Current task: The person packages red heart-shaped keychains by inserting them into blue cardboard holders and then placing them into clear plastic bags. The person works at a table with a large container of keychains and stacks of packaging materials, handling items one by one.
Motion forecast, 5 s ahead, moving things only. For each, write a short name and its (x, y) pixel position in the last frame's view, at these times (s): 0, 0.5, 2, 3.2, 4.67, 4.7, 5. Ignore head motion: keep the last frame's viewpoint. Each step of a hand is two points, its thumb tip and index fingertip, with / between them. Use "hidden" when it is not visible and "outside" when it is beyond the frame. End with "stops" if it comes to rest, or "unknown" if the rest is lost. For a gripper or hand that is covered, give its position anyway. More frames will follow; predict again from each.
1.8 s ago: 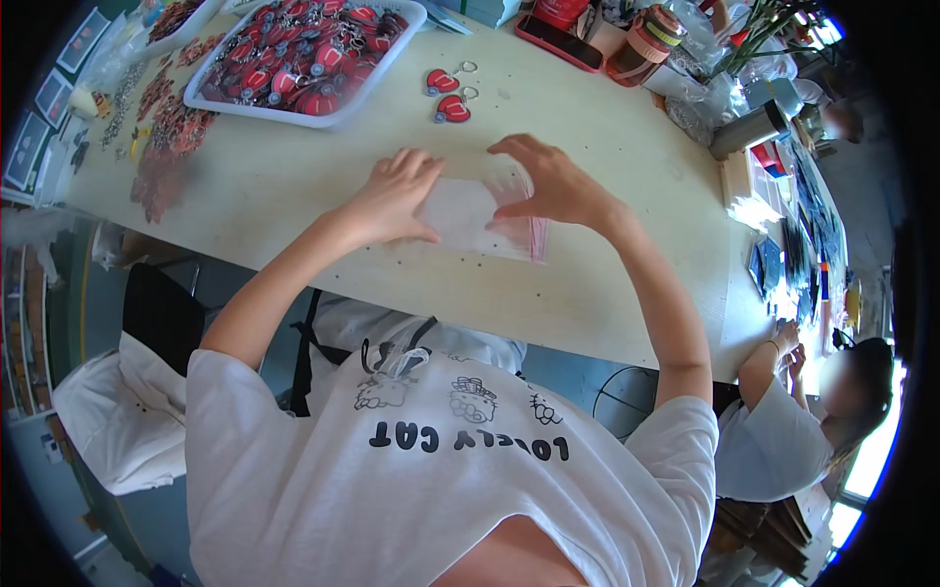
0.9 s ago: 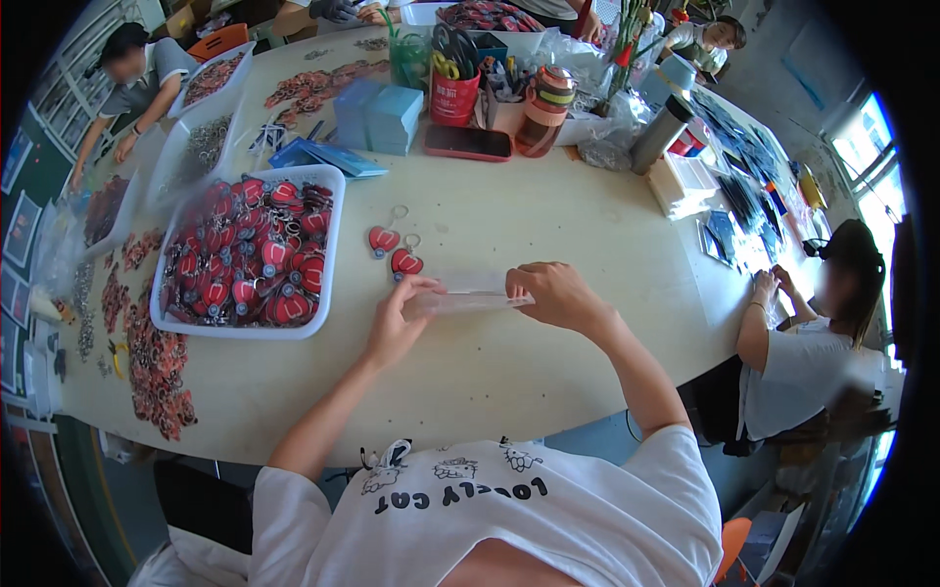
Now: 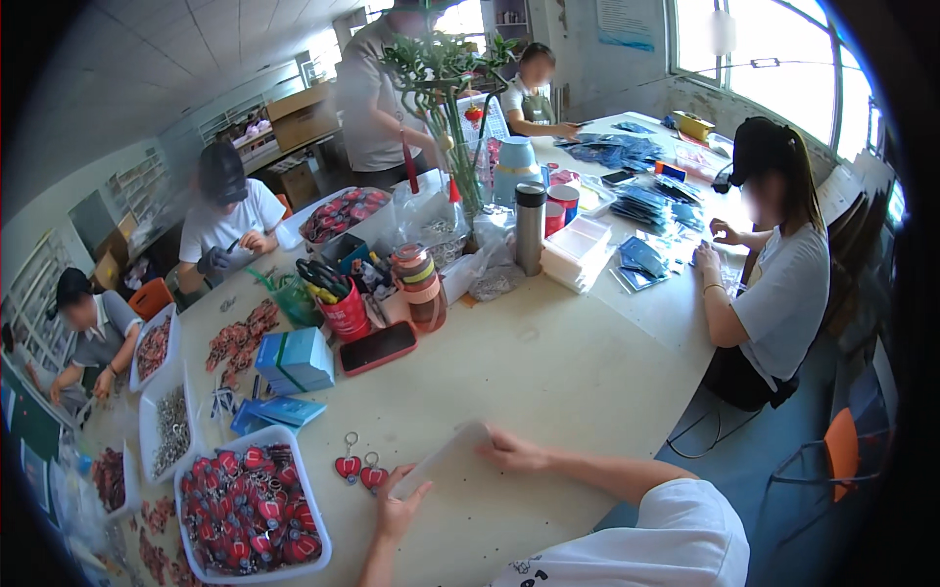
stack of clear plastic bags: (438, 459) (414, 407) (373, 351) stops
red heart keychain: (373, 477) hidden (375, 471) (359, 494) (346, 506) stops
red heart keychain: (348, 467) (348, 467) (346, 463) (338, 487) stops
left hand: (426, 482)/(418, 471) (397, 423)/(377, 410) (393, 477)/(370, 455) (355, 504)/(336, 490) outside/(486, 586) outside outside
right hand: (479, 452)/(465, 431) (461, 383)/(461, 387) (447, 424)/(438, 416) (350, 439)/(331, 432) (350, 514)/(359, 524) (354, 522)/(362, 531) outside

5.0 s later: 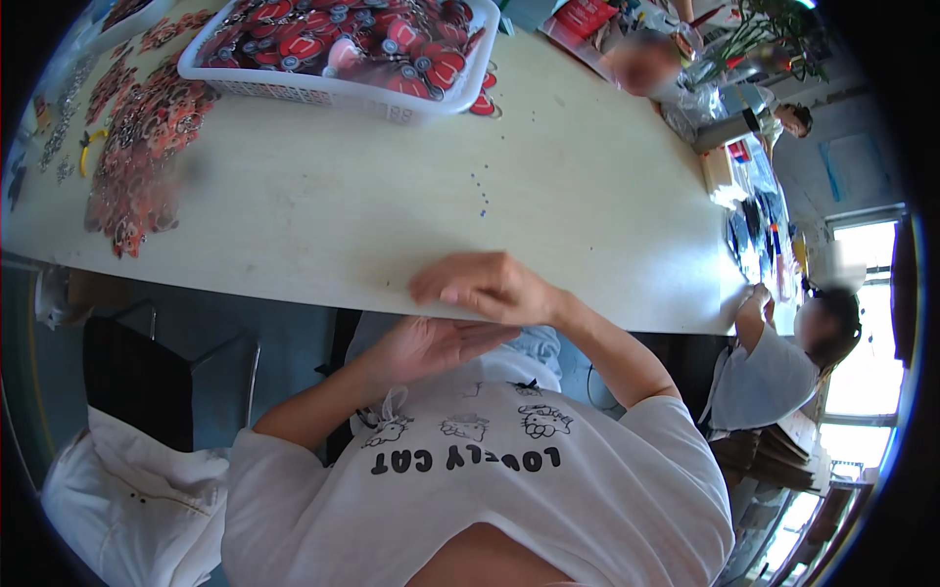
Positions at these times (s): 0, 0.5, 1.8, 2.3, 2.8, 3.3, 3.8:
left hand: (452, 284)/(498, 302) (463, 276)/(505, 293) outside outside outside outside (688, 115)/(703, 157)
right hand: (447, 286)/(431, 288) (479, 166)/(456, 176) (605, 210)/(590, 212) (613, 211)/(601, 209) (612, 212)/(600, 206) (710, 182)/(677, 140) (771, 240)/(751, 175)

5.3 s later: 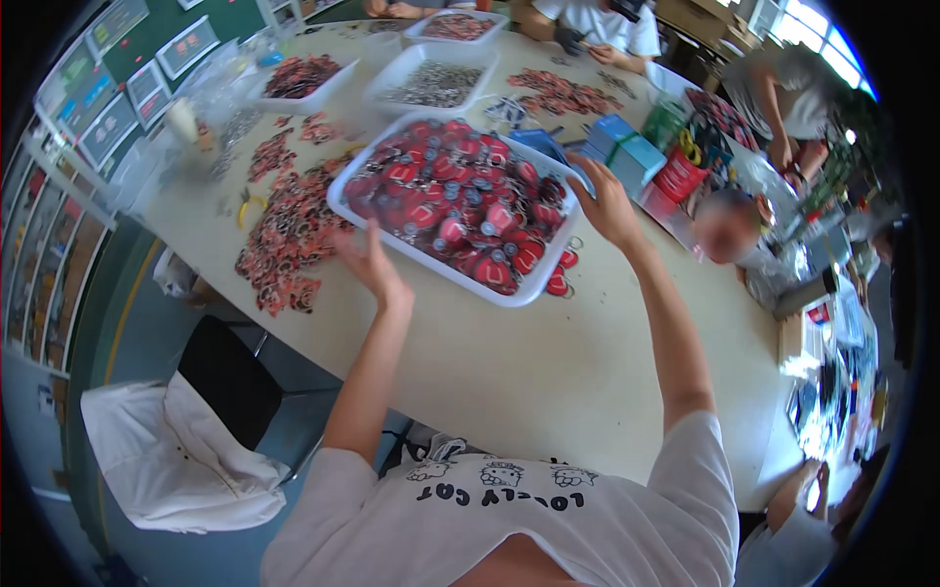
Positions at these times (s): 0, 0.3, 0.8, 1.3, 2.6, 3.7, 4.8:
white basket of red keychains: (455, 203) (454, 209) (491, 215) (501, 217) stops
handful of red heart keychains: hidden hidden hidden hidden (542, 208) (644, 278) (629, 305)
left hand: (377, 219)/(336, 226) (398, 227)/(358, 207) (402, 209)/(372, 194) (458, 163)/(426, 162) (539, 183)/(512, 165) (647, 293)/(660, 251) (528, 305)/(539, 219)
right hand: (571, 185)/(574, 156) (538, 166)/(531, 151) (519, 161)/(514, 135) (508, 193)/(508, 165) (549, 173)/(535, 165) (652, 253)/(654, 229) (567, 287)/(550, 210)

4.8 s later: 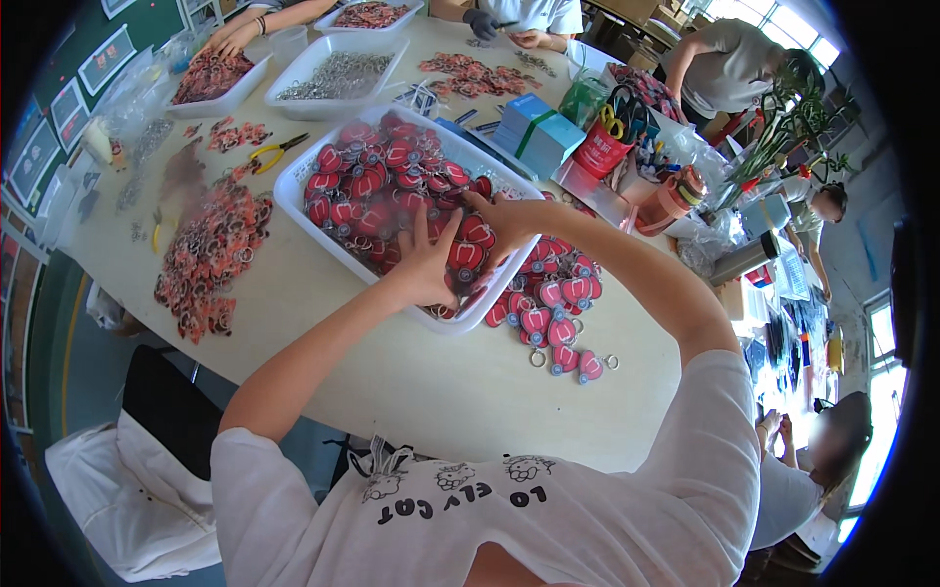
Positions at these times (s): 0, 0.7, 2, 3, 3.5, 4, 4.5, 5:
white basket of red keychains: (405, 213) (405, 213) (405, 213) (374, 205) (357, 183) stops
handful of red heart keychains: (555, 286) (555, 286) (559, 301) (533, 286) (493, 275) (505, 274) stops
handful of red heart keychains: (467, 242) (524, 217) (568, 240) (534, 224) stops
stack of blue cards: hidden hidden hidden hidden hidden hidden (549, 128) (558, 191)
red heart keychain: hidden hidden (630, 249) (630, 249) (630, 249) (598, 249) hidden hidden
left hand: (450, 300)/(453, 209) (525, 240)/(517, 182) (555, 285)/(567, 249) (370, 283)/(352, 273) (347, 267)/(329, 246) (481, 345)/(489, 285) (498, 347)/(510, 293) (530, 256)/(531, 216)
right hand: (489, 276)/(465, 197) (526, 241)/(503, 177) (553, 391)/(597, 319) (548, 357)/(590, 289) (514, 329)/(545, 260) (586, 284)/(608, 254) (513, 175)/(520, 158) (599, 222)/(582, 207)

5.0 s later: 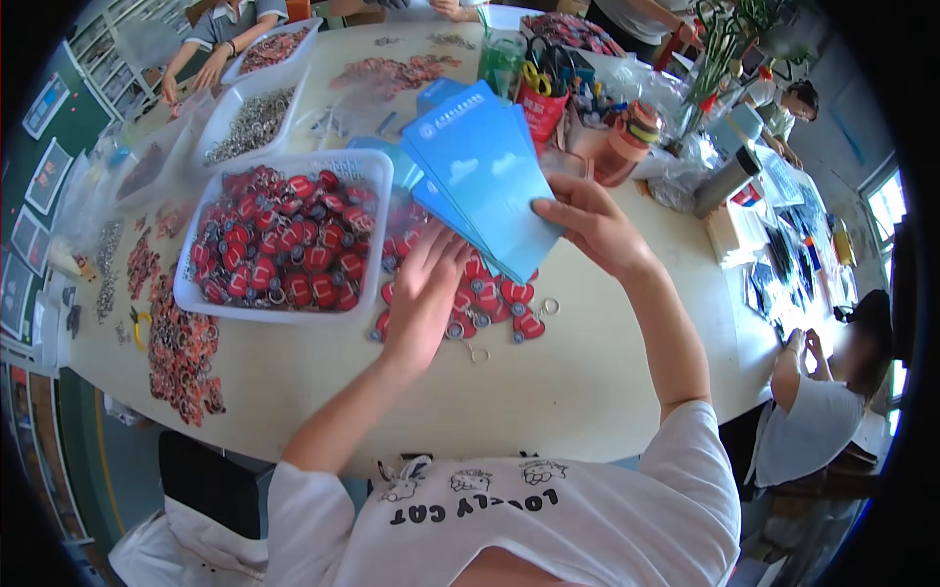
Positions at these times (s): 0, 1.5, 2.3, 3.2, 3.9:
stack of blue cards: (477, 183) (550, 402) stops
blue cloud-print card: (485, 176) (560, 405) stops
left hand: (457, 271)/(456, 220) (358, 528)/(364, 523) (389, 536)/(377, 526) outside unknown
right hand: (534, 203)/(516, 189) (610, 509)/(607, 500) (572, 536)/(563, 524) (676, 584)/(667, 583) outside

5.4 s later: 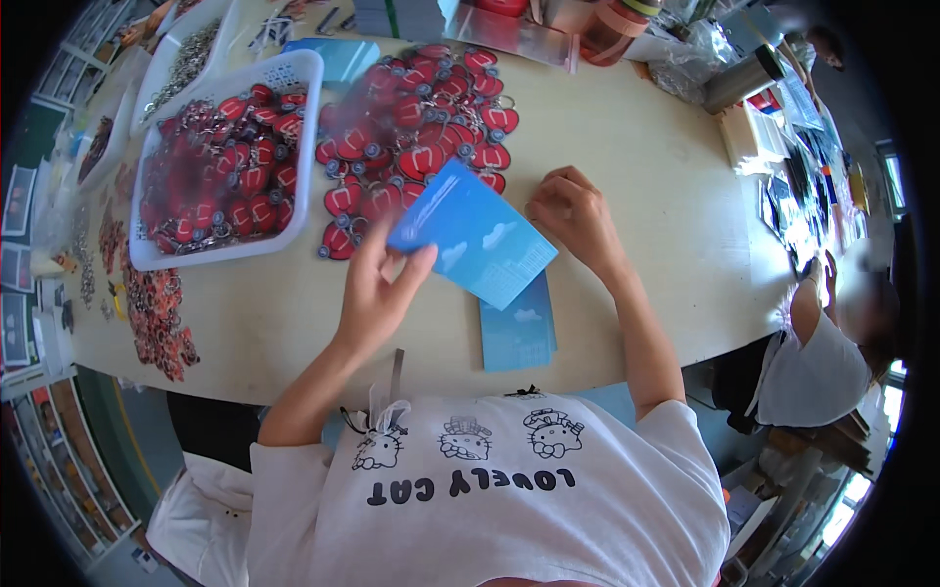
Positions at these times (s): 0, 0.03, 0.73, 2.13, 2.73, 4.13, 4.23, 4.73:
stack of blue cards: (517, 320) (517, 320) (517, 320) (517, 320) (517, 320) (488, 298) (468, 297) (472, 317)
blue cloud-print card: (473, 235) (470, 224) (472, 109) (487, 118) (487, 113) (644, 149) stops
red heart keychain: hidden hidden (499, 228) (499, 154) (497, 154) (626, 129) stops
red heart keychain: hidden hidden hidden hidden hidden (390, 114) (380, 114) (445, 258)
left hand: (436, 249)/(431, 231) (432, 230)/(425, 211) (459, 88)/(461, 89) (475, 100)/(476, 85) (475, 97)/(471, 79) (392, 89)/(390, 81) (380, 88)/(382, 78) (467, 247)/(463, 241)
right hand: (536, 203)/(538, 195) (536, 202)/(539, 194) (536, 196)/(541, 190) (510, 88)/(507, 79) (504, 94)/(507, 76) (489, 315)/(524, 247) (473, 312)/(505, 244) (482, 229)/(469, 225)

